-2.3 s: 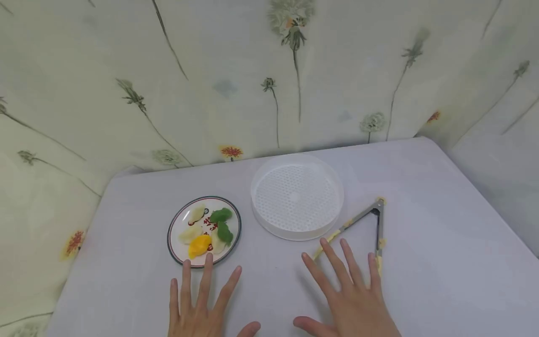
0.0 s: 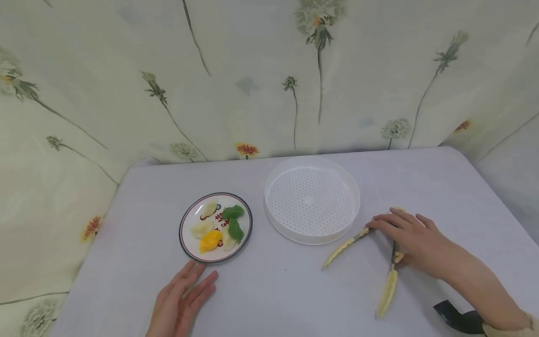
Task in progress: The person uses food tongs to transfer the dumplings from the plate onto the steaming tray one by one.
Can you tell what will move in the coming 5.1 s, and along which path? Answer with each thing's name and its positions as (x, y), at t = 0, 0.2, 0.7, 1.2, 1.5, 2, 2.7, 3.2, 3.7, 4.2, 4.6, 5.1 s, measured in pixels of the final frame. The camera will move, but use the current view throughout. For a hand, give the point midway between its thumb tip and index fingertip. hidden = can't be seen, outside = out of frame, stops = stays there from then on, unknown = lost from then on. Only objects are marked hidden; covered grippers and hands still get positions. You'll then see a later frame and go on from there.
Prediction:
yellow-tipped metal tongs: (374, 254) (375, 254) (372, 265) (361, 272) (344, 279) (315, 274) (292, 255) (277, 240) (271, 238) (270, 237) (273, 237) (290, 216)
green dumpling: (236, 230) (236, 230) (236, 230) (236, 230) (236, 230) (236, 230) (236, 230) (236, 230) (236, 230) (237, 229) (239, 227) (257, 198)
right hand: (387, 246) (389, 252) (388, 262) (379, 270) (363, 274) (340, 270) (315, 258) (300, 246) (294, 245) (292, 244) (297, 244) (314, 224)

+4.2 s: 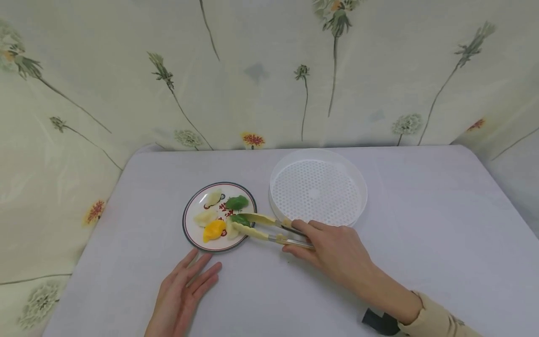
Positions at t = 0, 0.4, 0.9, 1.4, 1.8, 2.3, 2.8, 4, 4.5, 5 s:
yellow-tipped metal tongs: (277, 231) (280, 231) (301, 211) (314, 209) (313, 209) (313, 210) (308, 205) (264, 232) (266, 230) (274, 223)
green dumpling: (241, 221) (244, 219) (263, 191) (284, 192) (282, 195) (281, 200) stops
white dumpling: (232, 230) (232, 230) (232, 230) (232, 230) (232, 230) (232, 230) (232, 230) (232, 230) (234, 223) (238, 213)
right hand: (298, 239) (302, 238) (322, 220) (336, 219) (334, 220) (335, 219) (331, 215) (288, 238) (289, 238) (294, 231)

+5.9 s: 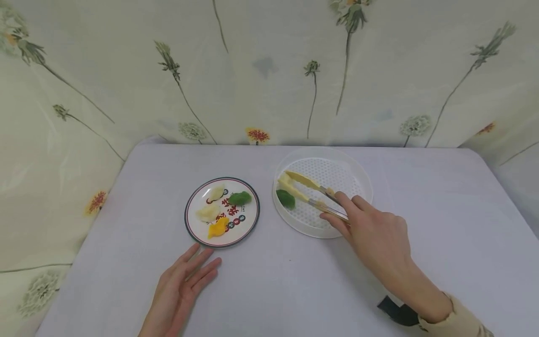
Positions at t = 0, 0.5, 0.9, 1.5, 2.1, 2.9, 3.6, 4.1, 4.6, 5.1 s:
yellow-tipped metal tongs: (316, 196) (316, 197) (313, 195) (295, 207) (277, 212) (272, 213) (293, 198) (315, 189) (327, 189) (326, 190)
green dumpling: (240, 198) (240, 198) (240, 198) (240, 198) (240, 198) (238, 202) (256, 181) (279, 169) (294, 171) (297, 174)
right hand: (339, 208) (338, 209) (337, 207) (321, 218) (298, 221) (295, 222) (317, 207) (336, 199) (348, 200) (347, 202)

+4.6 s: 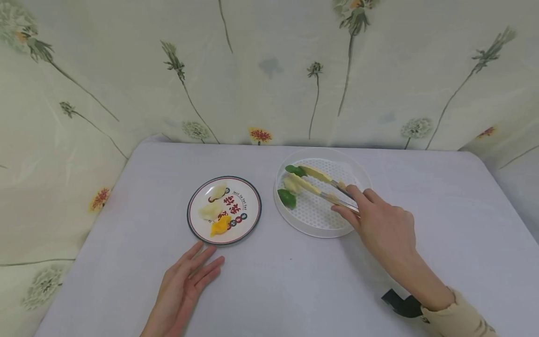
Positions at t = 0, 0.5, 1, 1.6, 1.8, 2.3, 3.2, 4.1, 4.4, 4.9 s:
yellow-tipped metal tongs: (328, 189) (328, 190) (329, 190) (319, 191) (315, 194) (301, 203) (271, 226) (254, 235) (253, 236) (250, 239)
right hand: (349, 200) (348, 202) (349, 201) (340, 201) (335, 204) (323, 212) (294, 234) (277, 242) (276, 244) (273, 247)

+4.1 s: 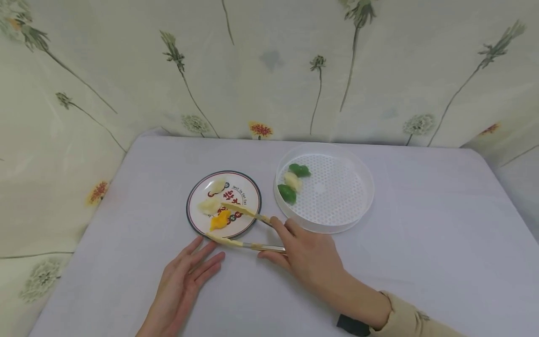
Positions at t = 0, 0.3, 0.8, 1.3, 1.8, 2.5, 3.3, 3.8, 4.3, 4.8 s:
yellow-tipped metal tongs: (254, 231) (253, 232) (250, 235) (251, 236) (262, 224) (293, 207) (317, 197) (307, 194) (298, 190) (289, 184)
yellow dumpling: (220, 220) (220, 220) (214, 223) (214, 224) (223, 210) (256, 188) (259, 180) stops
right hand: (277, 238) (276, 240) (273, 243) (273, 242) (283, 231) (314, 218) (337, 209) (328, 207) (319, 200) (310, 194)

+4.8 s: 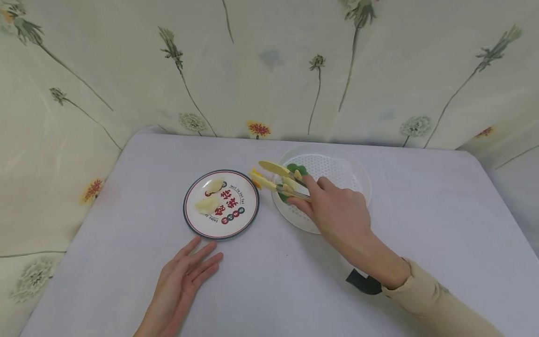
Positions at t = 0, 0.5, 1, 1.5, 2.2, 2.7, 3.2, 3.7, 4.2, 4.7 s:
yellow-tipped metal tongs: (287, 183) (279, 182) (275, 183) (277, 184) (277, 184) (284, 179) (306, 177) (330, 187) (334, 193) (331, 191)
yellow dumpling: (257, 180) (257, 180) (257, 176) (260, 174) (259, 174) (260, 170) (278, 164) (304, 175) (309, 183) (309, 183)
right hand: (308, 194) (300, 193) (296, 196) (296, 196) (296, 195) (303, 190) (325, 184) (349, 195) (351, 203) (353, 201)

